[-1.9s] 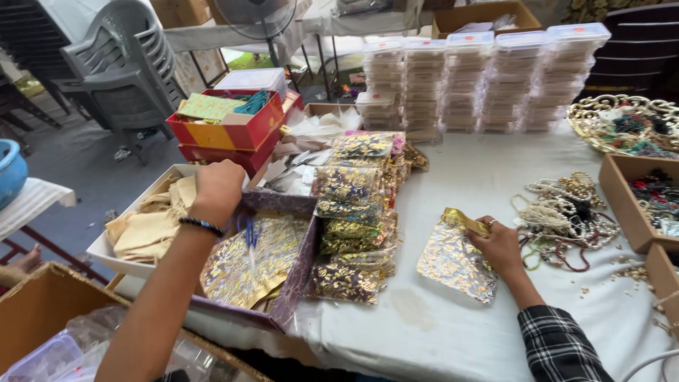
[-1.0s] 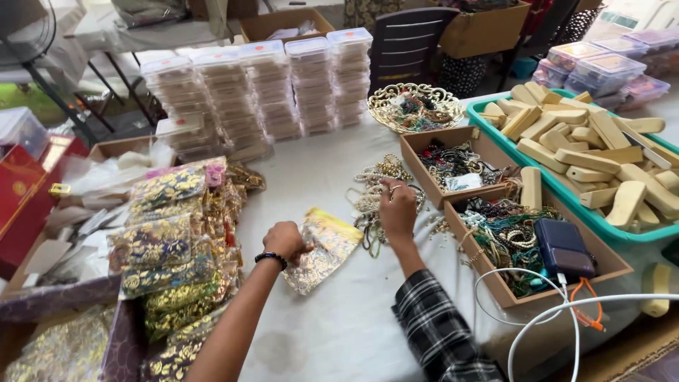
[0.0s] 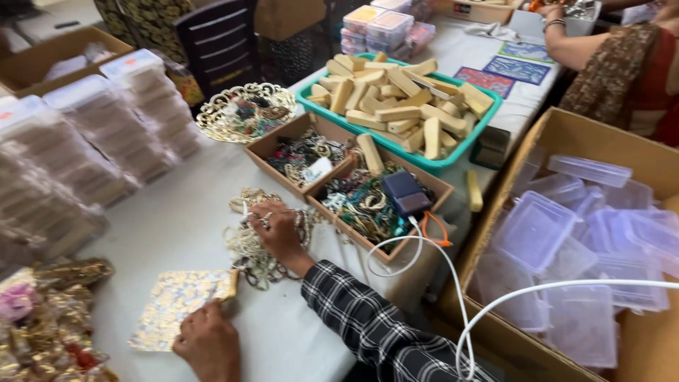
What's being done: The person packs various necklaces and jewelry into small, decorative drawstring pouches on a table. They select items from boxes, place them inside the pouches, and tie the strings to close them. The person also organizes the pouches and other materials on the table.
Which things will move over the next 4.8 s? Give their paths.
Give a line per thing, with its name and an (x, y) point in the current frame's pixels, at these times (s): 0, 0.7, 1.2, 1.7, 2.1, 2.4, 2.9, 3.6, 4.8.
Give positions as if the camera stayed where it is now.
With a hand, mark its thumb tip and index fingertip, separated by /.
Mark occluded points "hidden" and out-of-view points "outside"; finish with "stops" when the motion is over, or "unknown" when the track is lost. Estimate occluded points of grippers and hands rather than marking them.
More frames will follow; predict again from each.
white and gold drawstring pouch: (182, 308) (151, 381) stops
multi-strand pearl and gold necklace: (253, 221) (231, 300) (201, 331) (195, 317) (215, 293) (210, 298) (249, 285) (218, 345) (247, 311)
left hand: (219, 312)/(214, 308) (239, 329)/(210, 313) (180, 323)/(202, 303) (203, 330)/(190, 301) (155, 341)/(147, 325) outside/(106, 355) (142, 346)/(162, 371) (223, 330)/(230, 329) (266, 319)/(261, 334)
right hand: (248, 218)/(252, 215) (251, 324)/(233, 314) (200, 289)/(190, 293) (230, 280)/(227, 277) (270, 209)/(265, 199) (309, 194)/(323, 167) (314, 186)/(307, 182) (212, 305)/(201, 302) (229, 283)/(228, 277)

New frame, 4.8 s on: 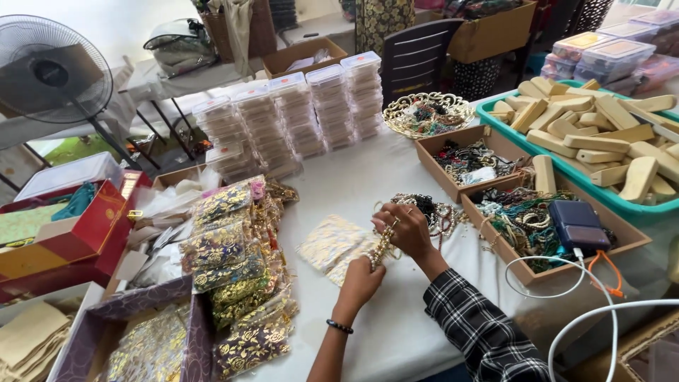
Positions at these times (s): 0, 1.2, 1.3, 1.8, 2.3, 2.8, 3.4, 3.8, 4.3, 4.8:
white and gold drawstring pouch: (337, 247) (337, 247) (337, 247) (337, 247) (337, 247) (337, 247) (337, 247) (337, 247) (328, 238) (327, 237)
multi-strand pearl and gold necklace: (382, 244) (360, 246) (356, 249) (357, 255) (360, 268) (355, 269) (363, 257) (362, 247) (394, 224) (393, 227)
left hand: (387, 268)/(377, 277) (356, 255)/(361, 256) (355, 251)/(359, 252) (339, 241)/(351, 253) (355, 247)/(362, 262) (368, 256)/(373, 266) (371, 255)/(365, 263) (360, 242)/(358, 234) (374, 267)/(359, 252) (356, 248)/(355, 252)
right hand: (374, 222)/(376, 216) (381, 250)/(359, 218) (371, 240)/(362, 223) (371, 230)/(348, 225) (369, 277)/(354, 258) (370, 279)/(340, 246) (367, 258)/(361, 248) (365, 246)/(361, 241) (393, 214)/(387, 212) (390, 214)/(389, 212)

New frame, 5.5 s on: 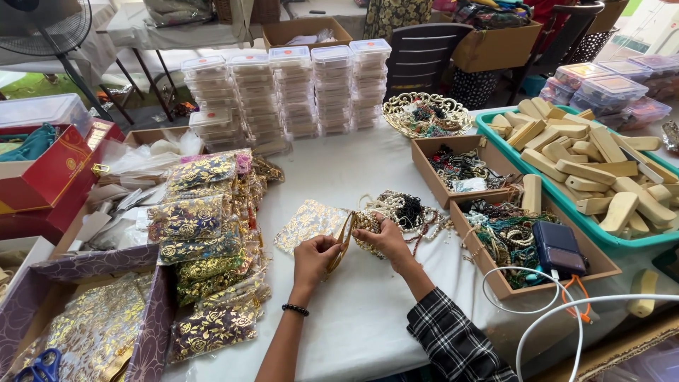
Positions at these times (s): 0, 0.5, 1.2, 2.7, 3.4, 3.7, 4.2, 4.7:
white and gold drawstring pouch: (312, 229) (324, 229) (299, 237) (298, 237) stops
multi-strand pearl and gold necklace: (368, 229) (377, 224) (333, 222) (333, 236) (334, 242) (336, 248) (337, 244) hidden
left hand: (341, 245)/(338, 245) (331, 235)/(328, 236) (330, 246)/(328, 246) (321, 242)/(318, 225) (318, 238)/(319, 224) (318, 238)/(322, 224) (322, 239)/(330, 224) (325, 240)/(333, 226)
right hand: (352, 232)/(360, 221) (363, 234)/(376, 214) (345, 201)/(335, 206) (357, 214)/(336, 216) (340, 223)/(334, 220) (329, 244)/(330, 235) (331, 242)/(339, 251) (335, 238)/(327, 232)

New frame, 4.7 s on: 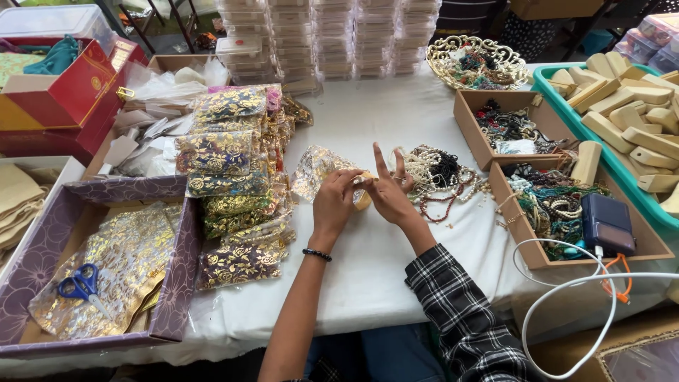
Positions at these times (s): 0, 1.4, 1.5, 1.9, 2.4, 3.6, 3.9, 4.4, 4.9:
white and gold drawstring pouch: (321, 174) (355, 175) (362, 174) (362, 159) (344, 170) (366, 178) (367, 183) stops
left hand: (350, 185)/(360, 172) (324, 166)/(333, 157) (343, 174)/(332, 150) (371, 189)/(365, 176) (357, 187)/(342, 170) (344, 174)/(342, 160) (345, 181)/(343, 168) (342, 181)/(336, 167) (338, 175)/(334, 164)
right hand: (361, 184)/(352, 179) (381, 167)/(383, 166) (388, 164)/(389, 162) (414, 152)/(403, 150) (368, 189)/(365, 175) (399, 167)/(398, 156) (400, 169)/(400, 158) (403, 167)/(403, 156) (404, 163)/(405, 154)

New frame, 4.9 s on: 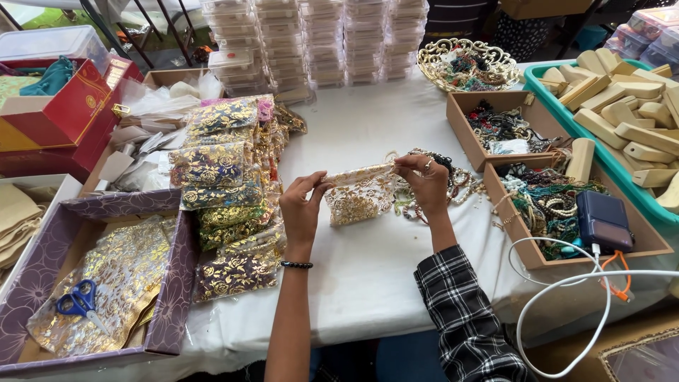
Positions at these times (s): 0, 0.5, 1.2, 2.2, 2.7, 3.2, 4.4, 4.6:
left hand: (330, 183)/(325, 173) (328, 180)/(322, 179) (336, 201)/(339, 195) (336, 200)/(337, 186) (340, 201)/(338, 186) (344, 201)/(339, 187) (344, 197)/(335, 173) (341, 195)/(326, 188)
right hand: (396, 168)/(397, 160) (391, 167)/(392, 169) (393, 163)/(402, 169) (391, 185)/(403, 170) (392, 194)/(388, 177) (387, 194)/(385, 178) (390, 189)/(389, 181) (390, 187)/(388, 180)

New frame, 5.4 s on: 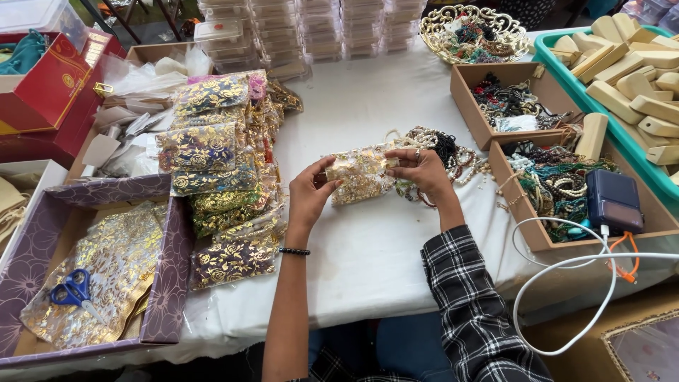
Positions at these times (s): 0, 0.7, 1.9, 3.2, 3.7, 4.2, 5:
white and gold drawstring pouch: (362, 174) (359, 175) (221, 208) (226, 263) stops
white and gold drawstring pouch: hidden hidden hidden (194, 195) (336, 178) (338, 166) (343, 176)
white pearl strand necklace: hidden hidden hidden hidden (424, 150) (414, 152) (448, 100)
left hand: (342, 183)/(334, 158) (338, 176)/(331, 170) (296, 168)/(311, 158) (376, 176)/(377, 194) (374, 180)/(374, 183) (348, 185)/(350, 158) (374, 189)/(367, 188)
right hand: (389, 172)/(387, 155) (389, 167)/(386, 159) (254, 197)/(254, 171) (223, 159)/(225, 160) (363, 174)/(377, 179) (418, 137)/(424, 133) (481, 23)/(477, 26)

